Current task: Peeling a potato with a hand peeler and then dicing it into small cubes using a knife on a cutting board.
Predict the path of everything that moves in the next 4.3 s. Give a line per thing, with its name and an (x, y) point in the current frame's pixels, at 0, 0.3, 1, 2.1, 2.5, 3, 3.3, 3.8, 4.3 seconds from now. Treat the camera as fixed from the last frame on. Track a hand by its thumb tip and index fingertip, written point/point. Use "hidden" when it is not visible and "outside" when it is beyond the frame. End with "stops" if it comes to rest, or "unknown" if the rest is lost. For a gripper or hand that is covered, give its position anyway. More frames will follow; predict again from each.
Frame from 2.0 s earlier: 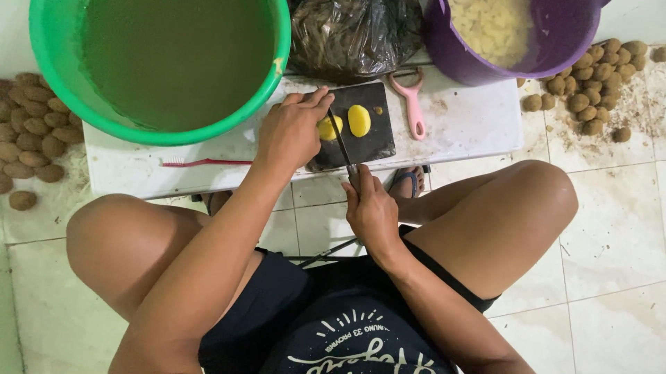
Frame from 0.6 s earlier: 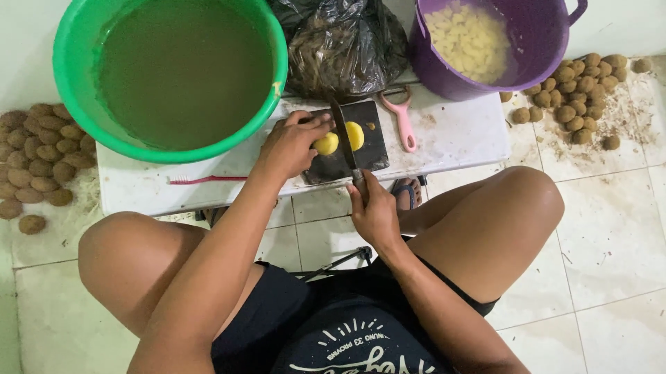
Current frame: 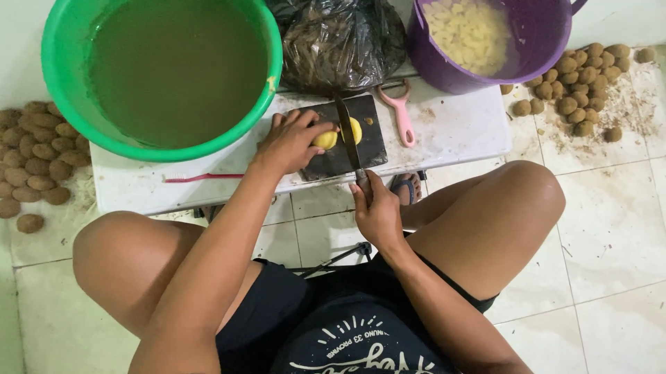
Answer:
kitchen knife: (354, 154) (348, 154) (332, 158) (326, 162) (326, 158) (339, 149) (379, 137) (382, 142) (360, 151)
peeled potato half: (325, 139) (315, 135) (310, 135) (312, 133) (314, 133) (312, 136) (311, 127) (296, 119) (295, 116)
peeled potato half: (353, 131) (353, 131) (353, 131) (353, 131) (353, 131) (353, 131) (353, 131) (346, 128) (333, 134)
left hand: (321, 150)/(334, 128) (326, 154)/(310, 123) (298, 142)/(310, 98) (297, 144)/(311, 111) (308, 151)/(305, 115) (317, 151)/(317, 116) (315, 144)/(321, 122) (350, 144)/(347, 118) (328, 142)/(331, 119)
right hand: (355, 185)/(365, 172) (352, 186)/(363, 172) (334, 186)/(345, 167) (325, 191)/(341, 174) (329, 188)/(339, 179) (341, 180)/(346, 170) (372, 170)/(377, 161) (379, 175)/(385, 167) (359, 184)/(369, 173)

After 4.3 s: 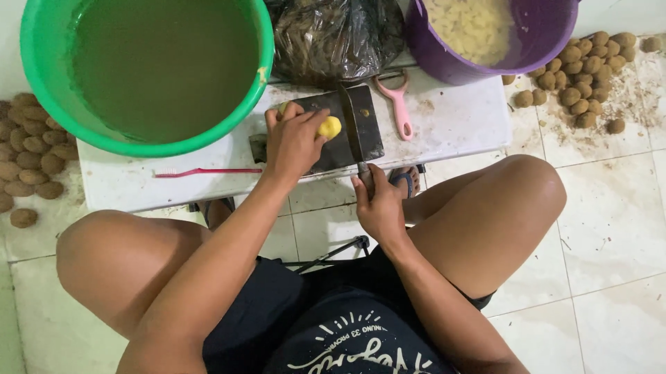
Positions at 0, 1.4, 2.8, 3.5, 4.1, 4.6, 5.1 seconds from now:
kitchen knife: (357, 145) (342, 154) (354, 150) (346, 154) (346, 155) (343, 151) (369, 132)
left hand: (323, 136)/(327, 112) (315, 135)/(320, 105) (336, 149)/(327, 117) (315, 131)/(325, 101) (311, 136)/(323, 108) (323, 141)/(318, 113) (331, 139)/(338, 126)
right hand: (356, 180)/(366, 168) (342, 181)/(357, 163) (352, 181)/(364, 166) (350, 183)/(361, 166) (347, 181)/(359, 165) (348, 178)/(357, 165) (372, 167)/(374, 157)

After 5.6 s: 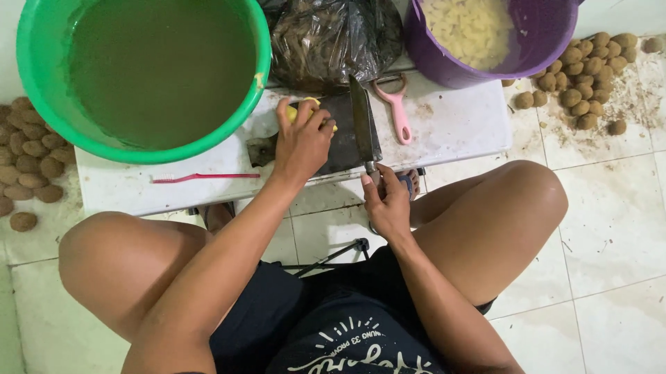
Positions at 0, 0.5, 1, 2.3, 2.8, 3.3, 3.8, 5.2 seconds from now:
kitchen knife: (365, 143) (358, 157) (352, 159) (355, 173) (354, 165) (353, 164) (350, 168) (359, 181)
peeled potato half: (331, 128) (334, 139) stops
left hand: (331, 133)/(331, 126) (335, 142)/(333, 139) stops
right hand: (369, 177)/(372, 167) (361, 190)/(371, 174) (354, 196)/(364, 175) (360, 211)/(372, 193) (357, 206)/(370, 187) (356, 204)/(368, 185) (352, 205)/(368, 185) (362, 224)/(377, 204)

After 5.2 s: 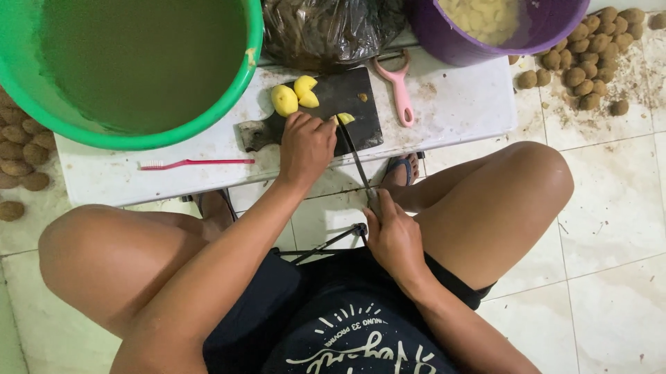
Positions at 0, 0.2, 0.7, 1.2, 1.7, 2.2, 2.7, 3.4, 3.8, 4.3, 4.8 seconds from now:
kitchen knife: (359, 166) (361, 156) (350, 146) (354, 157) (353, 147) (350, 145) (350, 149) (350, 144) (357, 142) (347, 146) (357, 148)
right hand: (363, 211)/(378, 190) (363, 202)/(379, 180) (353, 187)/(368, 167) (358, 201)/(372, 180) (357, 191)/(371, 170) (353, 187)/(366, 168) (352, 189)/(367, 169) (355, 184)/(367, 162) (362, 179)/(374, 161) (355, 182)/(366, 163) (361, 184)/(371, 167)

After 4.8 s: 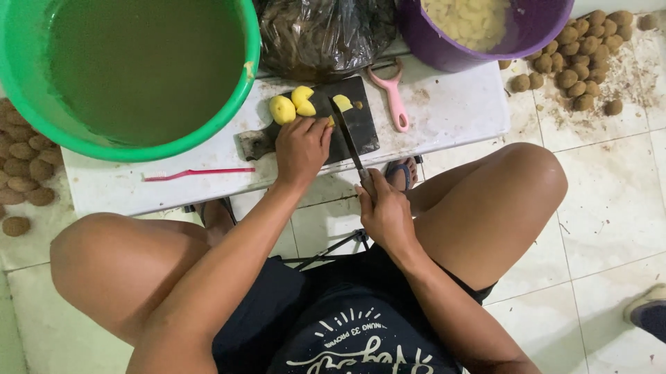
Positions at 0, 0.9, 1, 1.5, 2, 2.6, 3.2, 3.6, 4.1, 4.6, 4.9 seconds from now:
kitchen knife: (354, 153) (348, 150) (349, 149) (365, 168) (352, 157) (350, 157) (352, 161) (355, 163) (351, 159) (362, 170) (350, 161)
right hand: (359, 188)/(369, 170) (352, 186)/(364, 167) (352, 186)/(364, 166) (371, 209)/(383, 189) (356, 196)/(369, 175) (354, 196)/(366, 174) (355, 197)/(370, 177) (360, 202)/(374, 180) (354, 197)/(368, 176) (366, 207)/(379, 187) (354, 199)/(367, 178)

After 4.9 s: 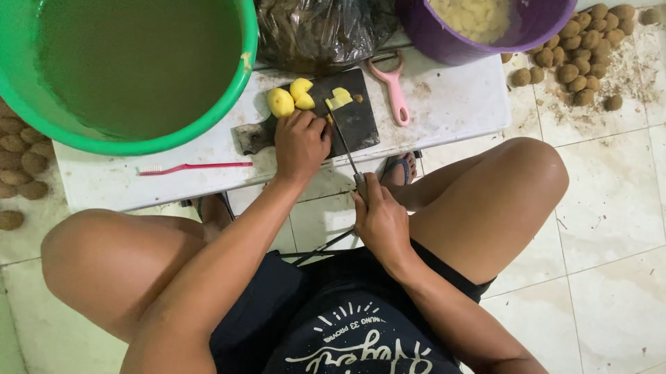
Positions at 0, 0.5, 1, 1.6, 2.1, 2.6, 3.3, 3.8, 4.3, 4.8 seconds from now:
kitchen knife: (350, 156) (349, 155) (355, 164) (349, 157) (352, 161) (365, 169) (354, 161) (358, 152) (349, 159) (348, 158)
peeled potato wedge: (305, 101) (305, 101) (305, 101) (305, 101) (305, 101) (305, 101) (308, 104) (313, 123) (317, 129) (318, 133)
left hand: (326, 125)/(324, 124) (326, 124)/(325, 120) (326, 121)/(324, 121) (325, 123)/(323, 119) (325, 123)/(324, 118) (327, 121)/(326, 119) (308, 113)/(307, 99) (316, 132)/(311, 111) (322, 142)/(315, 124) (322, 142)/(322, 124)
right hand: (353, 195)/(366, 173) (351, 194)/(365, 172) (361, 202)/(374, 181) (354, 194)/(367, 171) (358, 199)/(370, 175) (370, 205)/(382, 188) (358, 194)/(369, 174) (360, 190)/(371, 172) (355, 195)/(364, 176) (355, 193)/(365, 173)

